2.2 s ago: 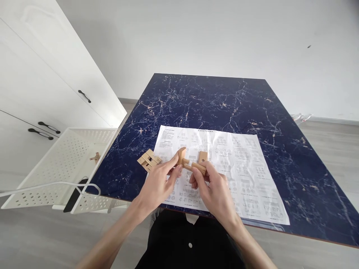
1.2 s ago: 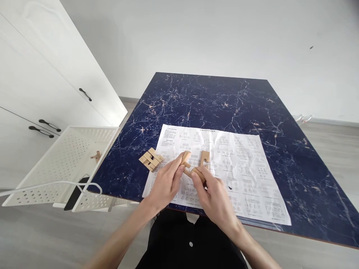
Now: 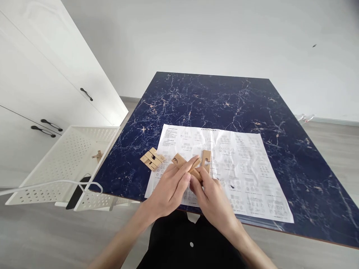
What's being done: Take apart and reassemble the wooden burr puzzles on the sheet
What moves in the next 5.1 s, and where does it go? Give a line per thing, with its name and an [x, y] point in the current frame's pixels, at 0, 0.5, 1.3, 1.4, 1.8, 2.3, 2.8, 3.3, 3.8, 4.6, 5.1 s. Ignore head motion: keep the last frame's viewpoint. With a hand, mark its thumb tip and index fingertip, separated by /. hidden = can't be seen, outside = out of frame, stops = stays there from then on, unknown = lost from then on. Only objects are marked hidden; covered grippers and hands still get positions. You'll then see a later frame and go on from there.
flat slotted wooden piece marked 1: [206, 160] [206, 160] [206, 160] [206, 160] [206, 160] [209, 162] [187, 173] [189, 179] [191, 183] [192, 187] [197, 189]
flat slotted wooden piece: [194, 165] [199, 172] [196, 175] [196, 175] [192, 171] [189, 171] [192, 171] [197, 174] [195, 179] [195, 183] [201, 183]
flat slotted wooden piece marked 3: [185, 165] [186, 163] [187, 167] [185, 166] [182, 165] [179, 166] [177, 165] [186, 166] [188, 170] [189, 173] [196, 175]
left hand: [188, 174]/[200, 155] [188, 183]/[199, 167] [183, 174]/[184, 167] [186, 172]/[191, 173] [182, 167]/[186, 171] [180, 167]/[184, 171] [179, 167]/[185, 166] [183, 174]/[188, 158] [192, 193]/[185, 155] [195, 193]/[191, 158] [206, 197]/[202, 164]
right hand: [192, 175]/[191, 184] [194, 179]/[191, 187] [193, 180]/[187, 186] [192, 180]/[188, 189] [209, 169]/[210, 161] [201, 173]/[210, 152] [181, 185]/[193, 160] [184, 186]/[192, 163] [186, 191]/[195, 167] [187, 194]/[190, 172] [193, 191]/[194, 170]

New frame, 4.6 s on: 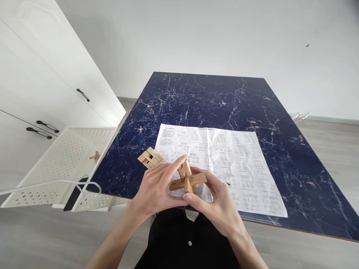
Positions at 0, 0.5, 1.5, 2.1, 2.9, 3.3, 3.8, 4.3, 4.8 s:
flat slotted wooden piece marked 1: [188, 185] [192, 186] [264, 145] [268, 143] stops
flat slotted wooden piece: [191, 181] [197, 181] [265, 143] [269, 142] stops
flat slotted wooden piece marked 3: [185, 171] [191, 173] [264, 139] [268, 138] stops
notched square wooden bar marked 1: [145, 162] [145, 162] [145, 162] [147, 162] [149, 161] [191, 173] [186, 170] [180, 163] [183, 164]
notched square wooden bar: [150, 158] [150, 158] [150, 158] [151, 157] [155, 156] [201, 168] [194, 165] stops
notched square wooden bar: [154, 154] [154, 154] [154, 154] [155, 153] [157, 152] [203, 168] [202, 168] [211, 164] [201, 167]
left hand: [191, 191]/[187, 156] [202, 194]/[197, 162] [162, 169]/[146, 145] [156, 165]/[145, 144] [164, 160]/[151, 142] [202, 181]/[201, 151] [191, 181]/[188, 160] [183, 168]/[180, 152] [187, 172]/[183, 154]
right hand: [183, 192]/[186, 171] [188, 189]/[190, 168] [256, 145]/[271, 138] [262, 149]/[282, 140] [246, 177]/[248, 168] [246, 178]/[244, 172] [205, 180]/[201, 169] [214, 172]/[211, 170] [209, 171]/[201, 170]

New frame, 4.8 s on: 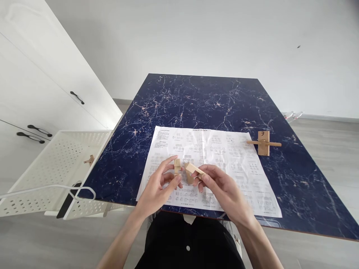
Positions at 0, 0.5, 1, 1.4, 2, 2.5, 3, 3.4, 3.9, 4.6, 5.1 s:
notched square wooden bar marked 1: [177, 168] [177, 169] [179, 174] [177, 177] [178, 178] [177, 176] [178, 177] [179, 178] [176, 173] [175, 172] [179, 178]
notched square wooden bar: [189, 178] [189, 178] [189, 178] [189, 178] [189, 178] [189, 178] [189, 178] [189, 178] [188, 175] [199, 173] [188, 179]
notched square wooden bar: [195, 171] [178, 176] [178, 176] [177, 175] [178, 175] [177, 173] [177, 172] [178, 173] [174, 168] [173, 167] [178, 171]
left hand: [181, 176]/[178, 158] [182, 184]/[180, 163] [183, 187]/[182, 166] [182, 188]/[182, 168] [183, 189]/[182, 169] [182, 185]/[181, 168] [183, 190]/[181, 166] [183, 192]/[182, 166] [180, 186]/[175, 163] [179, 185]/[173, 159] [184, 191]/[178, 165]
right hand: [202, 175]/[195, 174] [187, 180]/[179, 173] [188, 181]/[181, 175] [189, 180]/[179, 173] [188, 179]/[181, 173] [187, 175]/[180, 169] [187, 174]/[180, 169] [189, 173]/[181, 170] [190, 177]/[190, 163] [195, 179]/[193, 175] [193, 180]/[186, 171]

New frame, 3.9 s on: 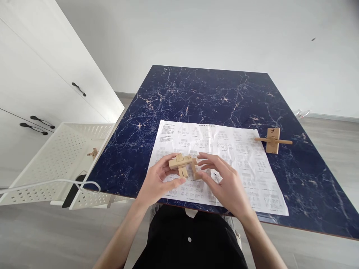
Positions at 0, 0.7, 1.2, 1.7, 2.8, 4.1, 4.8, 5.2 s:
notched square wooden bar marked 1: [182, 167] [181, 166] [185, 172] [191, 184] [194, 190] [290, 158] stops
notched square wooden bar: [196, 169] [207, 167] [197, 174] [198, 176] [192, 187] [282, 162] stops
notched square wooden bar: [180, 162] [180, 161] [184, 165] [186, 177] [189, 186] [283, 160] stops
left hand: [186, 180]/[181, 157] [186, 179]/[179, 153] [191, 186]/[184, 159] [193, 195]/[194, 168] [194, 201]/[195, 169] [188, 175]/[189, 165] stops
right hand: [196, 172]/[196, 157] [203, 174]/[200, 170] [201, 174]/[192, 165] [199, 181]/[193, 170] [202, 178]/[213, 199] [231, 174]/[226, 181] stops

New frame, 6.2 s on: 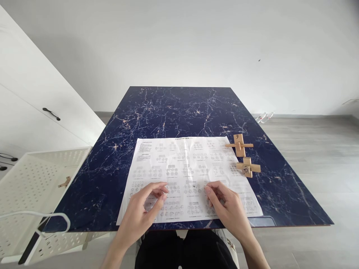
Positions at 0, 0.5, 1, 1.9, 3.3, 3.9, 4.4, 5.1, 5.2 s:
flat slotted wooden piece marked 1: [240, 146] [240, 146] [240, 146] [237, 146] [164, 200] [162, 198] [164, 202] [166, 203] [167, 204]
flat slotted wooden piece: [240, 145] [240, 145] [240, 145] [236, 146] [160, 196] [162, 194] [160, 197] [160, 201] [160, 201]
flat slotted wooden piece marked 3: [239, 143] [239, 143] [239, 143] [237, 143] [168, 196] [161, 193] [164, 196] [165, 200] [165, 200]
left hand: [165, 196]/[167, 186] [165, 196]/[167, 187] [165, 197]/[168, 187] [165, 197]/[168, 187] [175, 217]/[164, 178] [172, 216]/[162, 176] [174, 221]/[165, 179] [176, 225]/[165, 182] [176, 225]/[166, 182]
right hand: [207, 188]/[205, 196] [228, 176]/[226, 181] [258, 149]/[259, 144] [246, 145]/[248, 142] [174, 202]/[167, 187] [177, 193]/[171, 192] [177, 197]/[169, 197] [178, 201]/[173, 200] [179, 200]/[172, 200]

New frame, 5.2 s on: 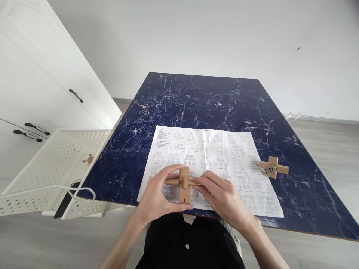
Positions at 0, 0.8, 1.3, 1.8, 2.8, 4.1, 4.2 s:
flat slotted wooden piece marked 1: [185, 187] [156, 158] [156, 158] [155, 157] [155, 157] [160, 157] [160, 154]
flat slotted wooden piece: [181, 183] [182, 183] [185, 179] [193, 189] [195, 163] [166, 154] [166, 151]
flat slotted wooden piece marked 3: [185, 183] [186, 183] [189, 179] [185, 193] [142, 173] [157, 160] hidden
left hand: [193, 207]/[185, 167] [166, 170]/[151, 144] [162, 169]/[158, 148] [189, 203]/[200, 175] [151, 184]/[144, 154] [171, 160]/[169, 138] [171, 156]/[167, 136]
right hand: [198, 186]/[191, 184] [197, 186]/[191, 185] [199, 184]/[194, 181] [197, 189]/[194, 192] [204, 168]/[203, 170] [216, 195]/[211, 190] [225, 194]/[219, 191]

